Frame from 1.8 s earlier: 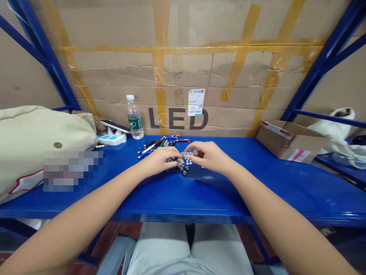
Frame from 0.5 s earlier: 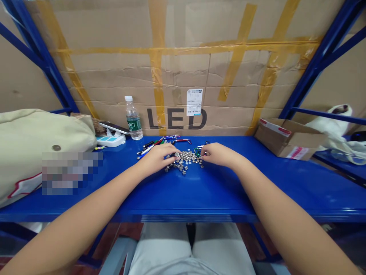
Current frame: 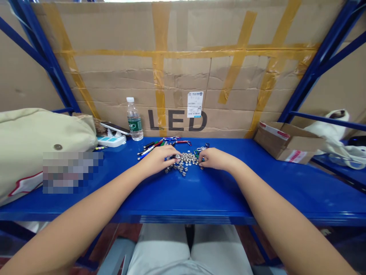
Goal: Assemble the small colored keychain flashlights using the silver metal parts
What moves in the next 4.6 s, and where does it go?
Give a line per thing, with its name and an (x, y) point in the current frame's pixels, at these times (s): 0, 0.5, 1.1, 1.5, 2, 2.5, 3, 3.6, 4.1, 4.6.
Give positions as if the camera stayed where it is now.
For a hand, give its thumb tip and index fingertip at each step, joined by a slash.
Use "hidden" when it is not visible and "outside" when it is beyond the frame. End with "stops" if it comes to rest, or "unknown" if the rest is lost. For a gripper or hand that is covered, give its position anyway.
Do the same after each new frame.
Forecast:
small silver metal ring: hidden hidden hidden hidden hidden (200, 158) (182, 159) (183, 156) hidden hidden
right hand: (203, 164)/(200, 166) (202, 165)/(199, 166) (199, 159)/(200, 164) (200, 162)/(199, 165) (201, 166)/(199, 166) (202, 164)/(199, 165) (183, 162)/(180, 159) (187, 159)/(182, 155) (196, 164)/(195, 166) (194, 160)/(197, 165)

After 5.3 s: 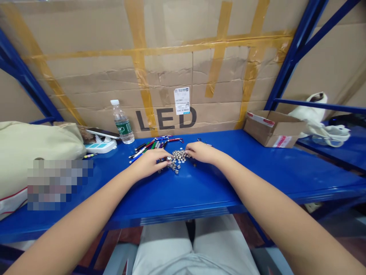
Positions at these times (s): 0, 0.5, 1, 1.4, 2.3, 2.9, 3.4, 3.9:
small silver metal ring: hidden (187, 156) (180, 155) (171, 159) hidden hidden hidden hidden
right hand: (186, 151)/(187, 155) (190, 158)/(187, 160) (182, 157)/(179, 155) (173, 161)/(170, 158) (181, 163)/(179, 164) (184, 158)/(183, 160) (186, 161)/(184, 164) (181, 158)/(181, 159)

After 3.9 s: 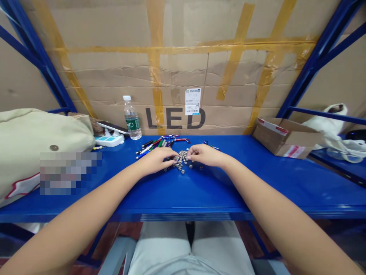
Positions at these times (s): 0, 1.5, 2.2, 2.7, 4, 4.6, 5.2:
green metal barrel with silver end: (171, 158) (171, 158) (171, 158) (171, 159) (176, 161) (178, 160) (179, 159)
small silver metal ring: (188, 156) (184, 154) (181, 154) (180, 157) stops
left hand: (176, 161)/(180, 159) (176, 161)/(180, 157) (178, 161)/(182, 159) (178, 162)/(181, 161) (180, 165)/(181, 167) (182, 162)/(184, 163) (180, 162)/(182, 160)
right hand: (188, 158)/(188, 159) (184, 158)/(187, 162) (183, 155)/(185, 156) (181, 158)/(184, 158) (184, 165)/(182, 162) (185, 162)/(186, 159) (185, 160)/(187, 164)

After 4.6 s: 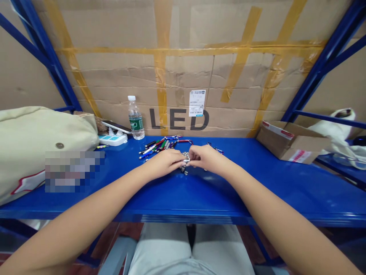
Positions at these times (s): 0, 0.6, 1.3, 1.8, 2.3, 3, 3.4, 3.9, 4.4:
green metal barrel with silver end: (182, 161) (183, 160) (179, 157) (183, 153) (178, 158) (173, 150) (173, 150) (180, 151) (180, 154)
left hand: (186, 163)/(188, 164) (184, 163)/(186, 162) (185, 159)/(189, 159) (184, 155)/(184, 153) (185, 161)/(188, 163) (181, 150)/(181, 150) (181, 151)/(181, 152) (184, 151)/(182, 157) (187, 155)/(186, 157)
right hand: (189, 163)/(190, 160) (188, 161)/(190, 166) (186, 155)/(189, 160) (186, 147)/(189, 160) (188, 160)/(191, 161) (226, 152)/(222, 152) (207, 160)/(207, 160) (208, 155)/(207, 155) (208, 159)/(207, 161)

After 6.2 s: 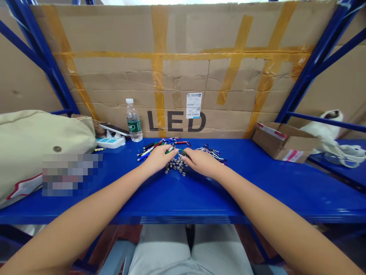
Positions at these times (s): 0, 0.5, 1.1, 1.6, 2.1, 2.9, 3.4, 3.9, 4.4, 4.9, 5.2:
green metal barrel with silver end: (171, 150) (176, 156) (180, 155) (179, 156) (182, 143) stops
black metal barrel: hidden hidden hidden hidden hidden hidden (166, 144) (177, 156) (180, 157) (180, 160) (181, 160)
green cap with silver clip: (182, 153) (184, 151) (184, 152) (183, 155) (186, 143) stops
left hand: (179, 150)/(172, 157) (184, 156)/(177, 161) (184, 158)/(184, 161) (180, 159)/(186, 154) (183, 144)/(181, 146) (174, 148)/(169, 148) (169, 150)/(165, 151) (175, 159)/(173, 157) (177, 161)/(175, 160) (178, 164)/(176, 162) (179, 165)/(177, 163)
right hand: (182, 158)/(184, 158) (186, 153)/(189, 155) (185, 156)/(187, 157) (184, 160)/(185, 164) (197, 155)/(201, 160) (199, 164)/(198, 164) (196, 159)/(192, 155) (196, 159)/(196, 158) (198, 159)/(195, 158) (197, 158)/(197, 159) (197, 155)/(199, 159)

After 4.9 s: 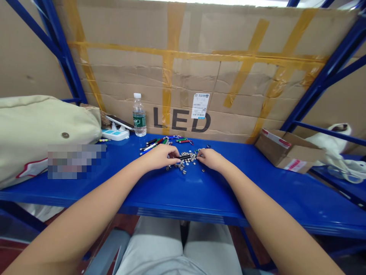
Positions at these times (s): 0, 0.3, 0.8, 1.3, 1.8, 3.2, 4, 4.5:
left hand: (180, 161)/(178, 159) (180, 162)/(179, 160) (180, 161)/(179, 160) (178, 159)/(181, 156) (181, 158)/(182, 156) (181, 157)/(182, 155) (180, 155)/(182, 152) (181, 155)/(183, 152)
right hand: (198, 157)/(199, 159) (198, 155)/(200, 159) (199, 156)/(197, 156) (196, 154)/(195, 154) (192, 153)/(190, 152) (195, 162)/(195, 163) (191, 151)/(189, 150) (189, 154)/(186, 149)

